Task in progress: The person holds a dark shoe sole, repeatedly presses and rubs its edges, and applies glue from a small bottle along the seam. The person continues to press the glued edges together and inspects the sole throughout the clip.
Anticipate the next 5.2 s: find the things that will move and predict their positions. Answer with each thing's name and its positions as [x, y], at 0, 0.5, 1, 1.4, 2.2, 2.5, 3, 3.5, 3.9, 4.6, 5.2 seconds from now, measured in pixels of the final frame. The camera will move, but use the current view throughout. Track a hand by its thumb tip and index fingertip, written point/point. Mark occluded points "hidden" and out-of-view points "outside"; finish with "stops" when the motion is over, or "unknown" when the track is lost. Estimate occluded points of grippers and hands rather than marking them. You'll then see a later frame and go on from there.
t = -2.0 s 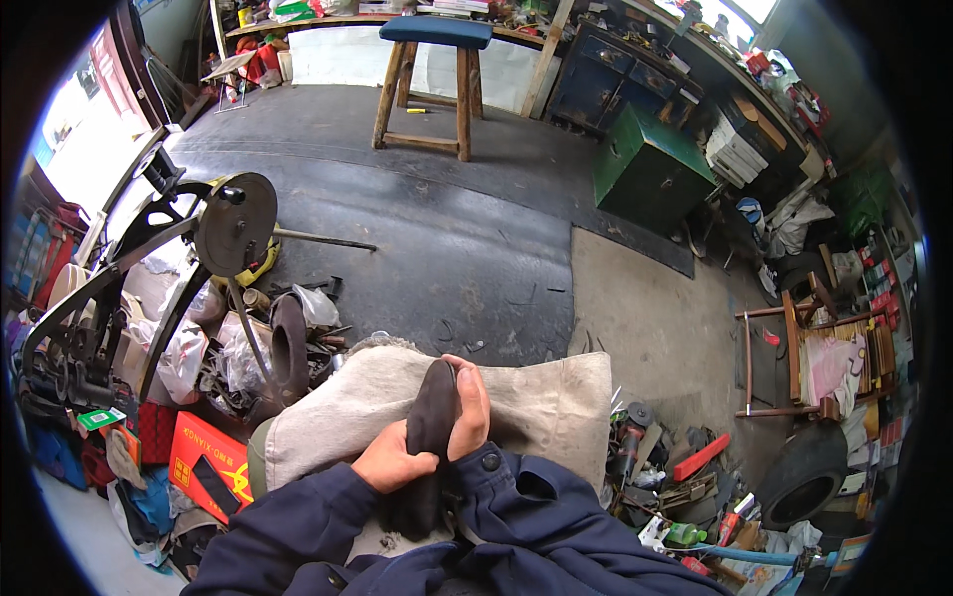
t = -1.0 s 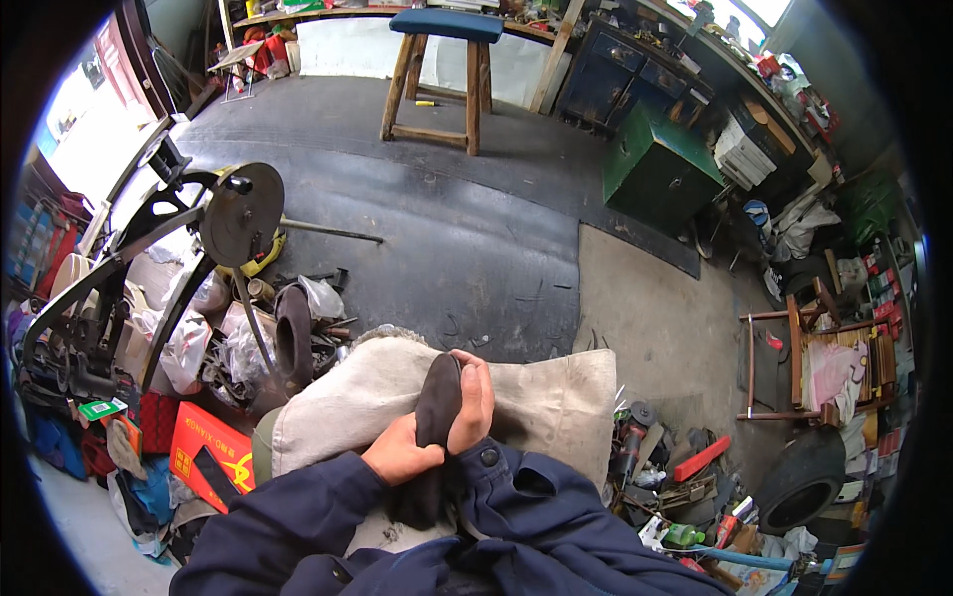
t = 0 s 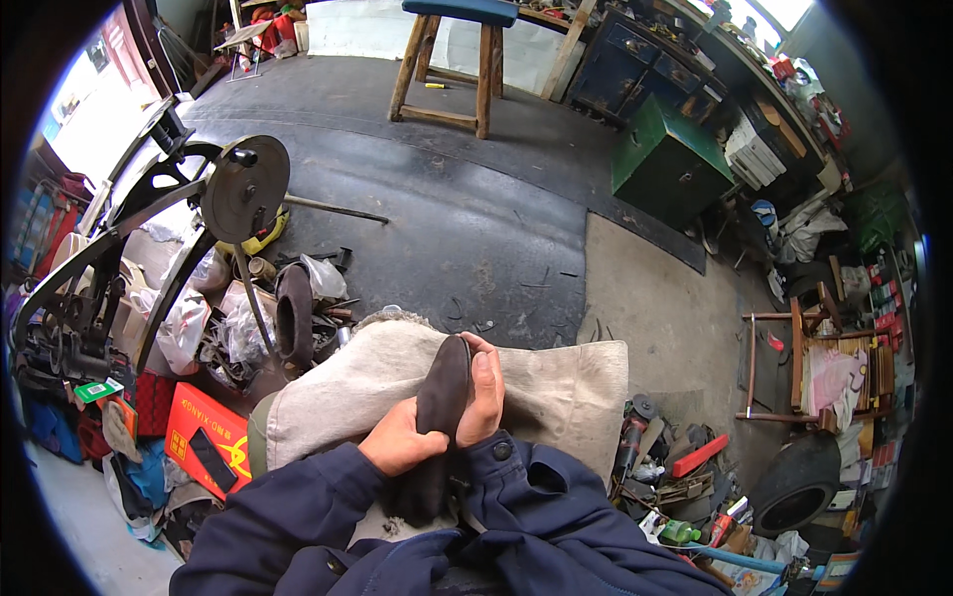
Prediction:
right hand: [483, 356]/[464, 337] [482, 352]/[463, 336] [484, 355]/[466, 334] [482, 355]/[464, 335] [479, 356]/[463, 334] [481, 357]/[467, 334] [485, 349]/[463, 331] [494, 352]/[470, 333] [491, 356]/[470, 336] [497, 342]/[460, 330] [500, 338]/[458, 332]

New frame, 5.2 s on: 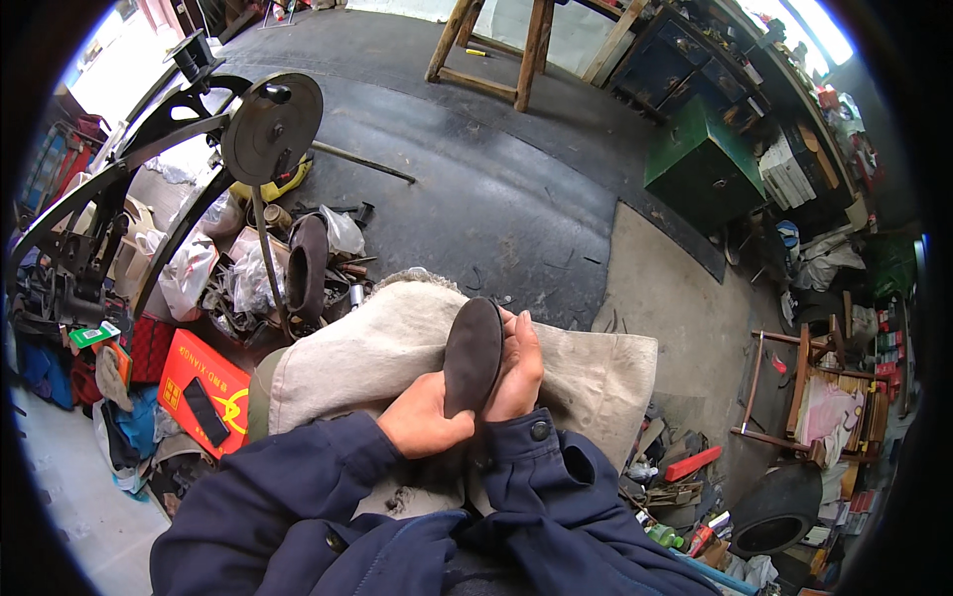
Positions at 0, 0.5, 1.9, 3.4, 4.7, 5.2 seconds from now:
dark suede shoe with black ribbed sole: [465, 392] [471, 394] [472, 394] [454, 390] [436, 343] [432, 354]
left hand: [468, 418]/[484, 396] [469, 420]/[481, 397] [471, 421]/[479, 404] [465, 388]/[478, 359] [425, 349]/[443, 316] [432, 330]/[437, 314]
right hand: [530, 317]/[486, 305] [534, 322]/[498, 306] [533, 319]/[497, 306] [518, 310]/[483, 303] [470, 342]/[449, 316] [460, 342]/[456, 320]

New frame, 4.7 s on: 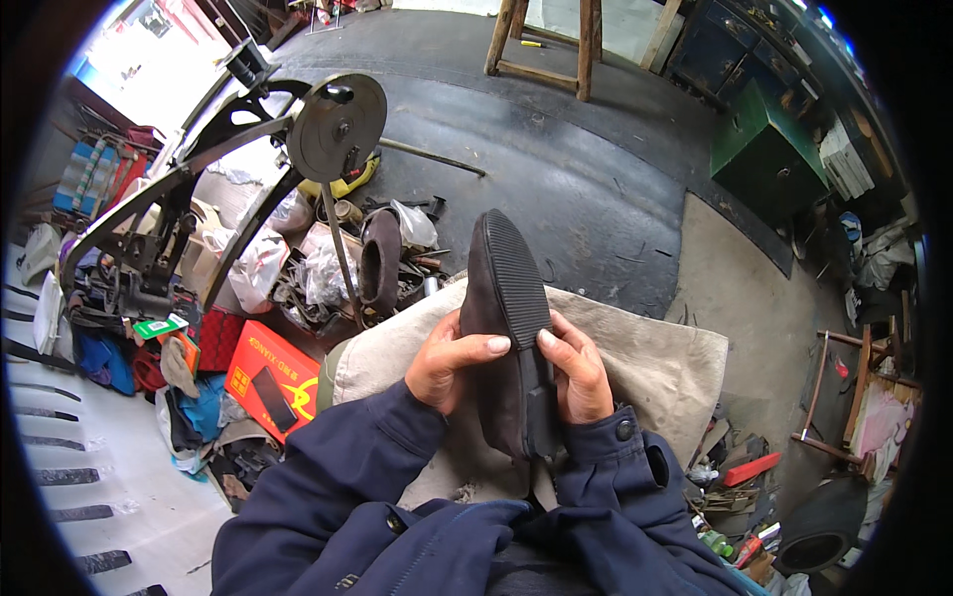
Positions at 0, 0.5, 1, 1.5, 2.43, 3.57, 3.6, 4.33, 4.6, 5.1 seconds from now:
dark suede shoe with black ribbed sole: [511, 335] [507, 346] [509, 357] [506, 360] [495, 360] [501, 362] [502, 362] [493, 373] stops
left hand: [500, 340]/[518, 308] [507, 322]/[512, 306] [511, 328]/[515, 312] [517, 348]/[521, 321] [503, 327]/[515, 304] [513, 359]/[526, 319] [513, 360]/[526, 319] [502, 364]/[519, 332] stops
right hand: [545, 334]/[524, 308] [535, 334]/[531, 312] [534, 332]/[522, 341] [541, 327]/[531, 326] [527, 325]/[516, 327] [539, 313]/[528, 314] stops

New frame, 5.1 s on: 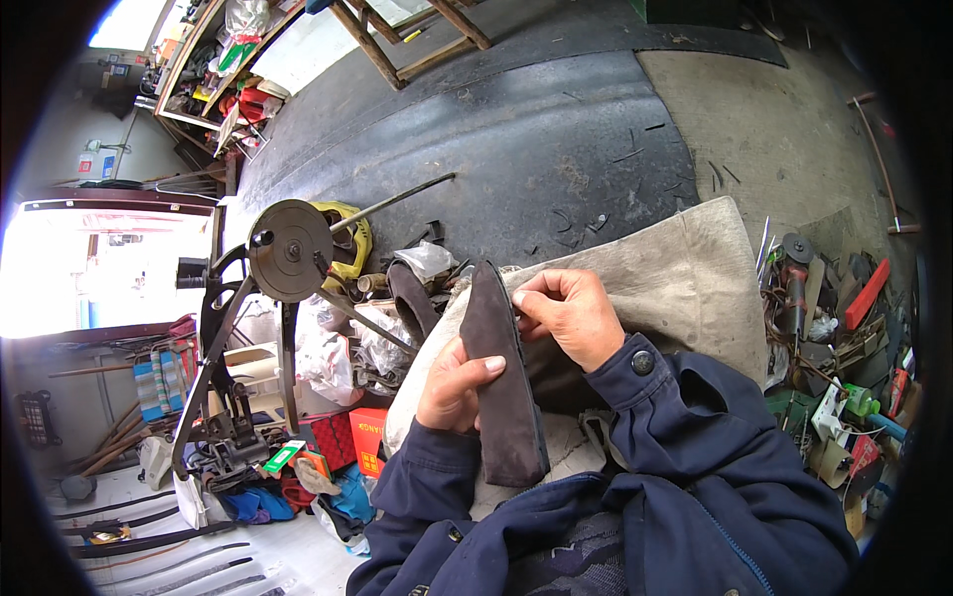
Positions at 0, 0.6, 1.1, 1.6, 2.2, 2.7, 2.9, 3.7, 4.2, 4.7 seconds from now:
dark suede shoe with black ribbed sole: [502, 375] [549, 365] [549, 364] [497, 326] [491, 312] [511, 334] [516, 344] stops
left hand: [497, 363]/[511, 322] [565, 399]/[572, 361] [565, 396]/[574, 361] [472, 342]/[478, 300] [514, 331]/[453, 291] [491, 320]/[463, 299] [492, 319]/[473, 315] [484, 317]/[479, 315] [501, 328]/[478, 306] [473, 316]/[473, 310]
right hand: [517, 292]/[515, 303] [577, 255]/[535, 265] [580, 260]/[538, 264] [512, 314]/[501, 285] [505, 354]/[502, 269] [509, 353]/[499, 279] [511, 353]/[499, 291] [504, 357]/[498, 295] [510, 354]/[495, 297] [502, 356]/[487, 302]

